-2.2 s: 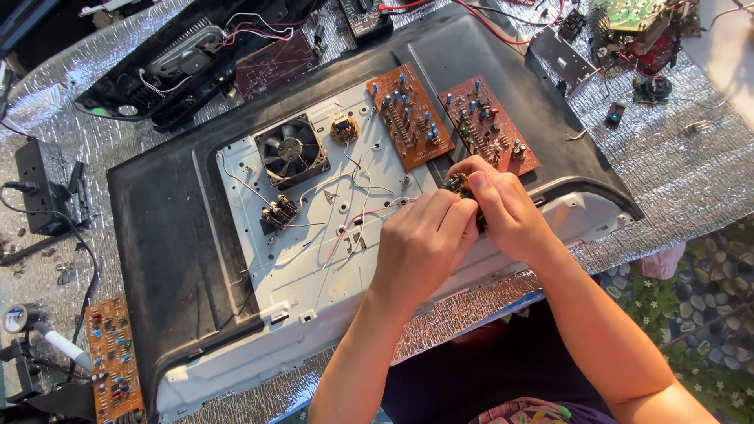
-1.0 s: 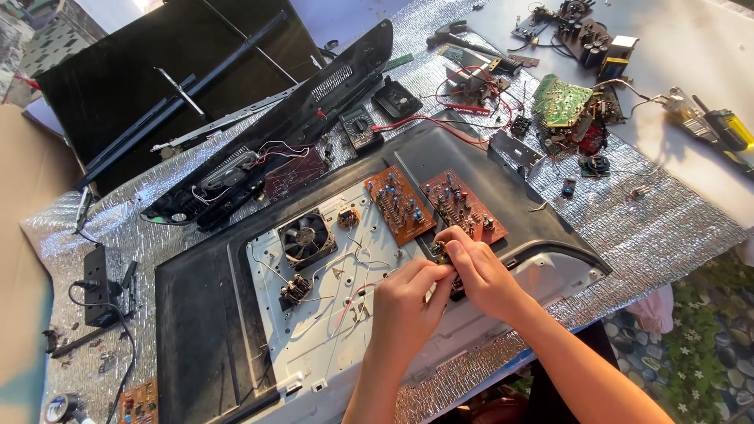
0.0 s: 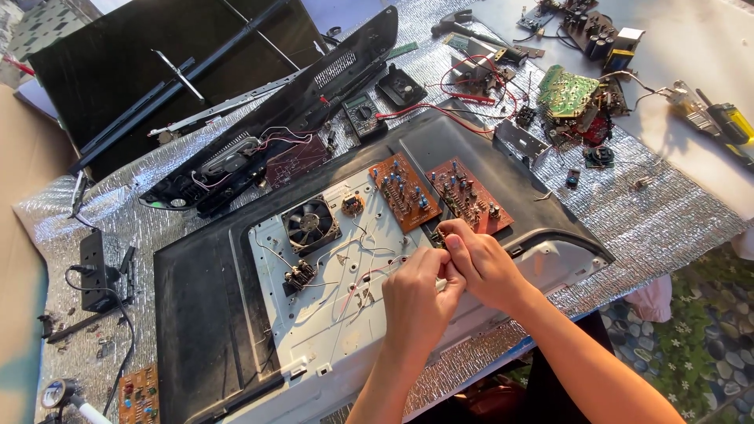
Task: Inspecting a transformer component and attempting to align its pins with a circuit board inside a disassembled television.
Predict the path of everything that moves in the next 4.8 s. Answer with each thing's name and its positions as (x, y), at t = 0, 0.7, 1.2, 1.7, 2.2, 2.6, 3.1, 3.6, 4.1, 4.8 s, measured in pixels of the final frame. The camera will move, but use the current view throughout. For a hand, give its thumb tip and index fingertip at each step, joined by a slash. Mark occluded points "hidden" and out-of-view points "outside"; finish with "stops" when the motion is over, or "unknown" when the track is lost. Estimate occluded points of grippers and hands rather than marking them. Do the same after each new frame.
small circuit board with yellow transformer: (439, 244) (443, 247) (445, 247) (447, 252) (450, 241) (454, 227) (454, 244) (453, 254) stops
left hand: (449, 266)/(446, 273) (449, 263)/(447, 273) (451, 264)/(452, 271) (449, 263)/(451, 263) (452, 261)/(457, 255) (457, 262)/(458, 240) (466, 269)/(459, 250) (468, 279)/(463, 264) (471, 282)/(463, 270) (474, 278)/(463, 265)
right hand: (451, 237)/(438, 236) (455, 238)/(437, 239) (458, 235)/(433, 245) (457, 267)/(428, 236) (455, 271)/(449, 239) (449, 265)/(442, 222) (461, 236)/(441, 215) (451, 242)/(427, 231) (451, 243)/(425, 235) (459, 241)/(436, 235)

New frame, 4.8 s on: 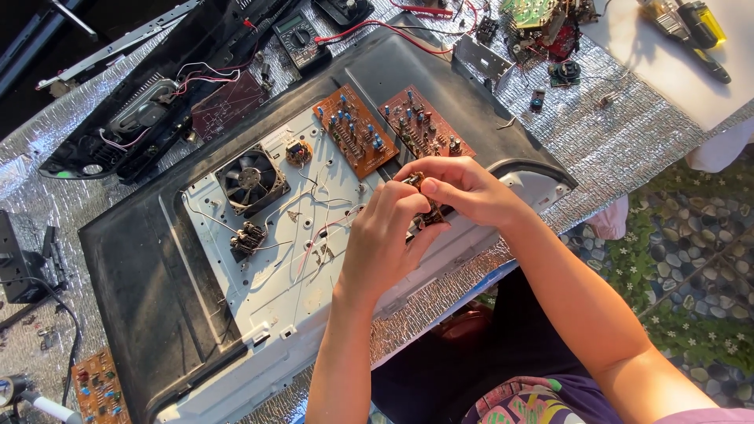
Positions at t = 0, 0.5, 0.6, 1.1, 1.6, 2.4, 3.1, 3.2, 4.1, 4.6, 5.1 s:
small circuit board with yellow transformer: (423, 199) (425, 194) (425, 195) (427, 199) (429, 190) (429, 201) (341, 152) (354, 145) (383, 164) (383, 162) (379, 154)
left hand: (441, 223)/(429, 211) (443, 218)/(424, 200) (445, 218)/(425, 199) (445, 229)/(426, 202) (448, 222)/(430, 189) (448, 230)/(435, 201) (370, 183)/(347, 153) (380, 176)/(358, 150) (392, 177)/(388, 161) (393, 175)/(391, 163) (375, 173)/(382, 161)
right hand: (422, 184)/(397, 179) (424, 177)/(400, 169) (425, 176)/(400, 167) (434, 178)/(412, 172) (440, 170)/(416, 163) (439, 185)/(412, 172) (343, 135)/(312, 132) (355, 127)/(321, 124) (375, 136)/(355, 156) (377, 139)/(359, 158) (392, 129)/(359, 143)

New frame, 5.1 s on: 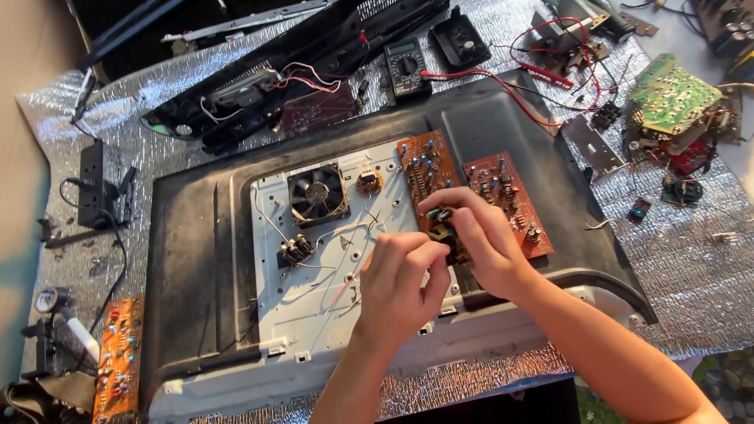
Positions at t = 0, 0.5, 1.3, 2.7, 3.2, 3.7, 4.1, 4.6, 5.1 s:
small circuit board with yellow transformer: (445, 232) (441, 216) (423, 210) (430, 221) (450, 199) (435, 201) (429, 202) (438, 205) (448, 208)
left hand: (435, 251)/(447, 246) (427, 238)/(430, 231) (419, 231)/(418, 221) (412, 235)/(413, 232) (373, 249)/(386, 255) (422, 278)/(417, 270) (98, 299)/(94, 281) (431, 226)/(437, 219) (452, 247)/(415, 205)
right hand: (468, 211)/(428, 207) (480, 217)/(447, 176) (437, 223)/(426, 188) (442, 230)/(436, 198) (470, 204)/(456, 172) (451, 206)/(445, 177) (442, 208)/(436, 179) (459, 204)/(443, 181) (481, 202)/(456, 167)

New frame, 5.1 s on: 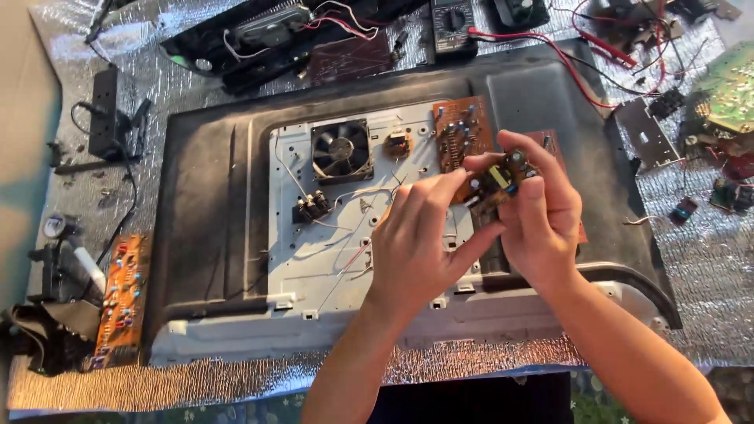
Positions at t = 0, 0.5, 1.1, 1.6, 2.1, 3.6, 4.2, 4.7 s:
small circuit board with yellow transformer: (495, 183) (497, 178) (490, 180) (485, 188) (485, 188) (485, 195) (477, 177) (497, 200)
left hand: (495, 226)/(460, 174) (474, 204)/(459, 184) (458, 202)/(463, 183) (444, 199)/(455, 183) (441, 202)/(454, 185) (464, 209)/(455, 199) (459, 201)/(444, 168) (481, 223)/(453, 186)
right hand: (535, 180)/(507, 138) (538, 186)/(504, 142) (522, 190)/(499, 159) (511, 199)/(495, 167) (507, 201)/(494, 166) (511, 201)/(499, 171) (508, 181)/(482, 152) (554, 215)/(506, 155)

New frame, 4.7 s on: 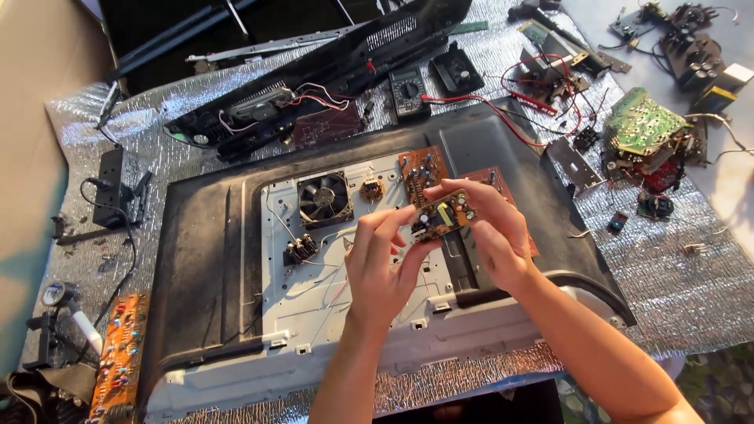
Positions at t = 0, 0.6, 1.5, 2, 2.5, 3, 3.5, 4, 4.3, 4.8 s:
left hand: (436, 238)/(409, 209) (437, 241)/(427, 213) (438, 235)/(427, 225) (438, 244)/(436, 237) (432, 250)/(433, 246) (434, 242)/(438, 236) stops
right hand: (483, 221)/(445, 182) (461, 235)/(434, 202) (458, 235)/(418, 206) (444, 248)/(453, 207) (436, 252)/(452, 218) (443, 246)/(463, 212) (443, 244)/(465, 216) (437, 251)/(459, 217) (433, 244)/(454, 210) (435, 252)/(442, 217)

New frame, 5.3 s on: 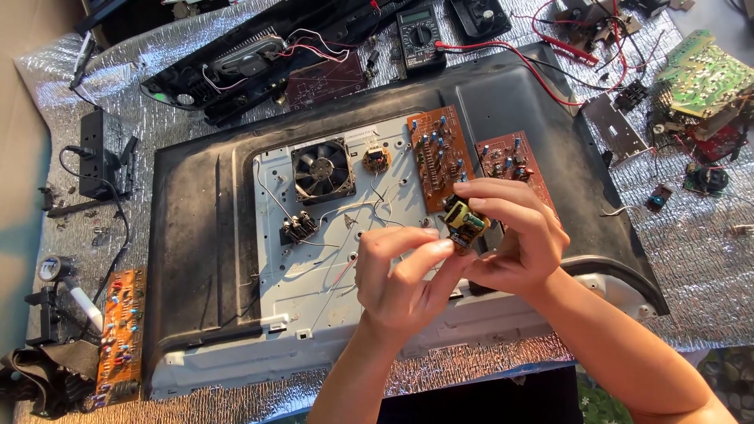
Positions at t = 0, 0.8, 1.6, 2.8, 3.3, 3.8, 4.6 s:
small circuit board with yellow transformer: (463, 223) (465, 235) stops
left hand: (463, 247)/(450, 243) (460, 269)/(445, 270) (457, 269)/(441, 266) (453, 260)/(432, 278) (449, 257)/(443, 267) (450, 256)/(444, 259) (447, 253)/(440, 255)
right hand: (447, 248)/(473, 207) (458, 225)/(483, 236) stops

